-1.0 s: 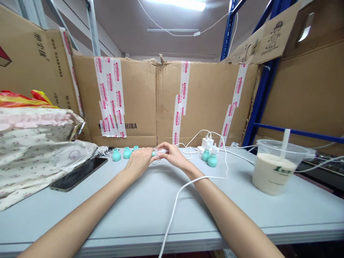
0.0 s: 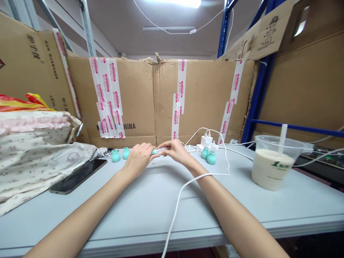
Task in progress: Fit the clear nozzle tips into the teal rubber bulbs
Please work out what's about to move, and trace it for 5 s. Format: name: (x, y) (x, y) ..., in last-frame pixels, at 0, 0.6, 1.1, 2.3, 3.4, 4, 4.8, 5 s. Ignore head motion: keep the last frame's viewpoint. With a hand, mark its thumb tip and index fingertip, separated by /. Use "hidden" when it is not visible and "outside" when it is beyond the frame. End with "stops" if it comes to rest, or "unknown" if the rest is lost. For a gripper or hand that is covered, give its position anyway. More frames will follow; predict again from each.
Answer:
teal rubber bulb: (154, 152) (149, 149) (150, 152) (154, 149) (182, 142) (199, 157) stops
clear nozzle with white tip: (161, 151) (160, 146) (159, 147) (158, 135) (182, 133) (197, 145) (200, 147) (200, 147)
left hand: (158, 154)/(154, 150) (155, 151)/(151, 147) (155, 153)/(151, 150) (147, 143)/(148, 133) (135, 139)/(137, 138) (135, 140)/(139, 141) stops
right hand: (159, 152)/(156, 149) (161, 148)/(161, 147) (160, 146)/(160, 146) (151, 152)/(154, 141) (180, 145)/(182, 141) (199, 147)/(202, 143) (173, 145)/(173, 142) (151, 164)/(150, 158)

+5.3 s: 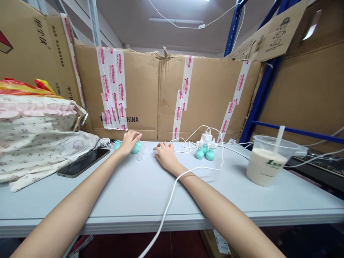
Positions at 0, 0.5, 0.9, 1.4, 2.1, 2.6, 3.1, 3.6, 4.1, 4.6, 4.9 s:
small white nozzle tip: (155, 152) (149, 144) (144, 134) (134, 132) (138, 135) (149, 143) (151, 138) (152, 138) (153, 137) stops
left hand: (141, 135)/(142, 136) (153, 147)/(154, 144) (147, 136)/(146, 133) (137, 134)/(137, 130) (141, 137)/(141, 133) (151, 145)/(148, 141) (153, 141)/(150, 138) (154, 139)/(151, 137) (152, 138)/(151, 137) (148, 135)/(151, 133) (152, 135)/(153, 133)
right hand: (156, 153)/(154, 150) (153, 144)/(153, 143) (155, 147)/(154, 145) (148, 148)/(150, 147) (148, 139)/(149, 140) (153, 142)/(153, 142) (155, 138)/(152, 138) (153, 136)/(155, 136) (155, 137)/(156, 136) (156, 135)/(155, 133) (158, 135)/(156, 133)

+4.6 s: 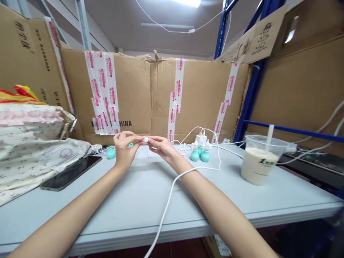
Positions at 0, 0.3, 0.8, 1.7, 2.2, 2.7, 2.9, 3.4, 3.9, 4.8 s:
small white nozzle tip: (146, 140) (148, 140) (149, 138) (152, 136) (163, 157) stops
clear plastic nozzle base: (135, 162) (135, 162) (135, 162) (135, 162) (135, 162) (134, 161) (135, 154) (134, 139) stops
left hand: (140, 140)/(144, 138) (145, 140)/(146, 138) (145, 138)/(147, 138) (146, 139)/(147, 130) (136, 144)/(135, 144) (136, 163)/(137, 158) (137, 157)/(138, 153) (132, 141)/(134, 136) (134, 140)/(135, 133) (132, 139)/(132, 131)
right hand: (149, 140)/(148, 138) (150, 140)/(149, 137) (151, 139)/(150, 136) (152, 135)/(149, 136) (161, 161)/(162, 155) (153, 155)/(151, 156) (150, 156)/(147, 157) (141, 160)/(139, 159) stops

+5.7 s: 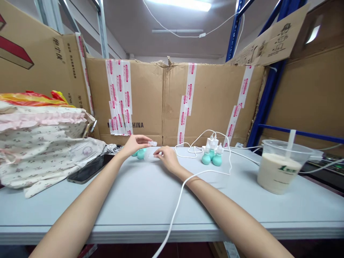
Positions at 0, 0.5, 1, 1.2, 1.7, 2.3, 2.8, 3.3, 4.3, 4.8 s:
clear plastic nozzle base: (153, 143) (156, 146) (155, 146) (155, 146) (156, 148) (157, 147) (160, 145) (159, 145) (160, 148) (160, 149)
left hand: (152, 146)/(152, 141) (157, 150)/(157, 145) (157, 150)/(156, 142) (156, 150)/(156, 143) (157, 148)/(159, 145) (157, 149)/(158, 144) (158, 147)/(161, 141) (158, 145)/(160, 141) (159, 146)/(161, 147) (160, 148)/(161, 147)
right hand: (156, 155)/(154, 155) (157, 146)/(156, 144) (157, 146)/(157, 145) (158, 147)/(157, 146) (159, 149)/(157, 148) (157, 150)/(157, 147) (159, 148)/(157, 141) (160, 146)/(156, 143) (160, 148)/(160, 145) (159, 150)/(160, 148)

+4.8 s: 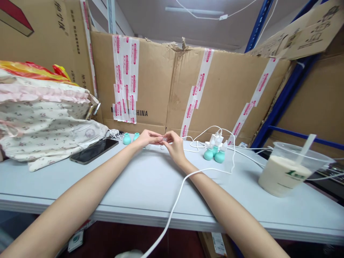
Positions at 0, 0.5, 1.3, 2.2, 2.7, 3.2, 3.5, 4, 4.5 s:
left hand: (164, 138)/(165, 138) (161, 134)/(164, 136) (163, 132)/(164, 129) (156, 123)/(156, 126) (158, 125)/(157, 129) (168, 137)/(162, 130) (170, 140)/(163, 134) (166, 137)/(162, 136) (163, 137)/(162, 134)
right hand: (163, 141)/(164, 138) (161, 138)/(165, 136) (165, 131)/(165, 129) (163, 133)/(161, 132) (166, 131)/(163, 130) (169, 129)/(168, 129) (168, 131)/(167, 131) (166, 131)/(164, 131) (166, 130)/(165, 127)

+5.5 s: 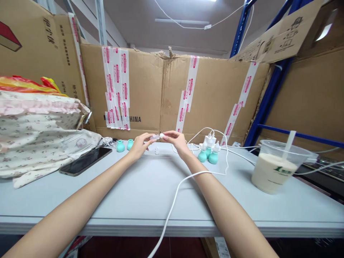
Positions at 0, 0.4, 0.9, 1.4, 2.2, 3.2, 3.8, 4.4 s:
clear plastic nozzle base: (155, 137) (156, 138) (156, 137) (156, 140) (157, 143) (163, 138) (160, 137) (159, 139)
teal rubber bulb: (120, 147) (120, 147) (120, 147) (120, 147) (120, 147) (125, 138) (153, 142) (151, 140)
left hand: (156, 139)/(157, 137) (158, 140)/(158, 138) (158, 139)/(158, 137) (157, 141)/(159, 140) (159, 145)/(159, 139) (128, 137)/(126, 134) (159, 143)/(158, 141) (158, 141)/(154, 140)
right hand: (163, 136)/(164, 134) (163, 137)/(163, 135) (161, 139)/(164, 138) (162, 140)/(163, 141) (161, 137)/(158, 139) (165, 137)/(163, 137) (163, 136)/(160, 135) (160, 139)/(159, 136)

